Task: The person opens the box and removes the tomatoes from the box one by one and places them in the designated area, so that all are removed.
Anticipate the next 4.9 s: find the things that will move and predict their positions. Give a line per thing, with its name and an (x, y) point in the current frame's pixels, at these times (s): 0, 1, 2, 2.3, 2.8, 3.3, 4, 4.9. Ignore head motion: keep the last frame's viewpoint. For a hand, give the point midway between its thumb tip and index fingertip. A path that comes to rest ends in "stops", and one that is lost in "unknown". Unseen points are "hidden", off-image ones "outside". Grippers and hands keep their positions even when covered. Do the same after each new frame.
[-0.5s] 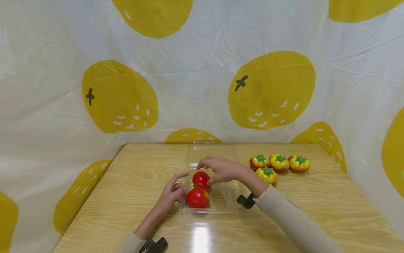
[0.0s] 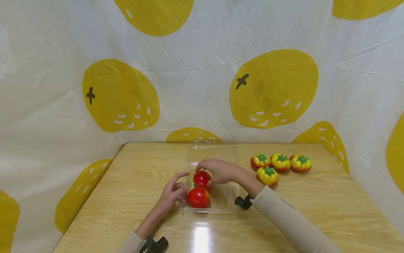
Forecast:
red and yellow tomato: (202, 180) (203, 180) (204, 178) (204, 177) (206, 175) (208, 172) (219, 167) (240, 167)
right hand: (206, 181) (206, 184) (206, 182) (207, 181) (207, 178) (209, 174) (221, 170) (244, 168)

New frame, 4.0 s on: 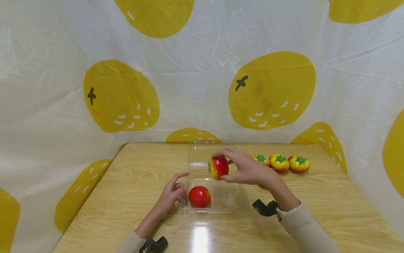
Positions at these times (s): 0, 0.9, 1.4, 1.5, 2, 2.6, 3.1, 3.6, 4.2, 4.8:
red and yellow tomato: (218, 167) (239, 167) (249, 165) (249, 164) (252, 162) (258, 161) (267, 158) (276, 158) (284, 159) (291, 163)
right hand: (221, 169) (243, 168) (253, 166) (254, 165) (257, 163) (262, 163) (271, 159) (275, 158) (284, 160) (293, 164)

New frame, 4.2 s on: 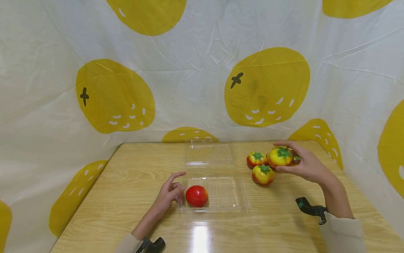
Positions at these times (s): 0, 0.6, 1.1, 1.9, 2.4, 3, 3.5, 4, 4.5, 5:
red and yellow tomato: (281, 157) (287, 161) (288, 164) (288, 170) (286, 173) stops
right hand: (281, 158) (289, 161) (290, 164) (290, 169) (289, 173) stops

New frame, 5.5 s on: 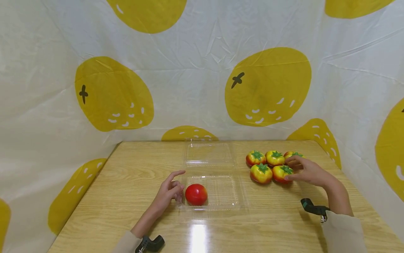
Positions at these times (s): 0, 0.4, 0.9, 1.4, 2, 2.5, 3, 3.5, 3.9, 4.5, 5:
right hand: (289, 171) (291, 167) (285, 161) (271, 160) (256, 164) (245, 167) (232, 173) (217, 178) (209, 181) (199, 189) (197, 195)

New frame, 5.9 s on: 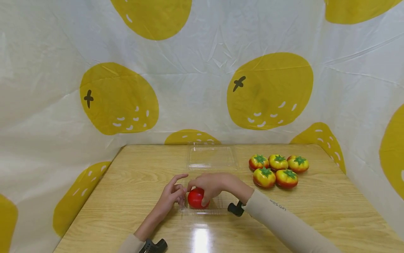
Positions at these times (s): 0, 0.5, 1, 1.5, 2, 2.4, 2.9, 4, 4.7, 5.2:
red and yellow tomato: (199, 198) (201, 195) (205, 189) (209, 185) (216, 183) (226, 181) (238, 178) (257, 170) (269, 165) (276, 162)
right hand: (199, 201) (203, 198) (207, 192) (211, 187) (217, 186) (227, 185) (238, 181) (259, 170) (272, 165) (282, 162)

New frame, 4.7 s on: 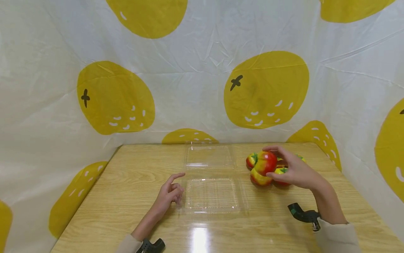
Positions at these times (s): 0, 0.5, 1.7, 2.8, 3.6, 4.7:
red and yellow tomato: (266, 163) (273, 160) (289, 158) (303, 162) (307, 169) (306, 175)
right hand: (269, 163) (278, 160) (296, 158) (306, 161) (311, 168) (310, 175)

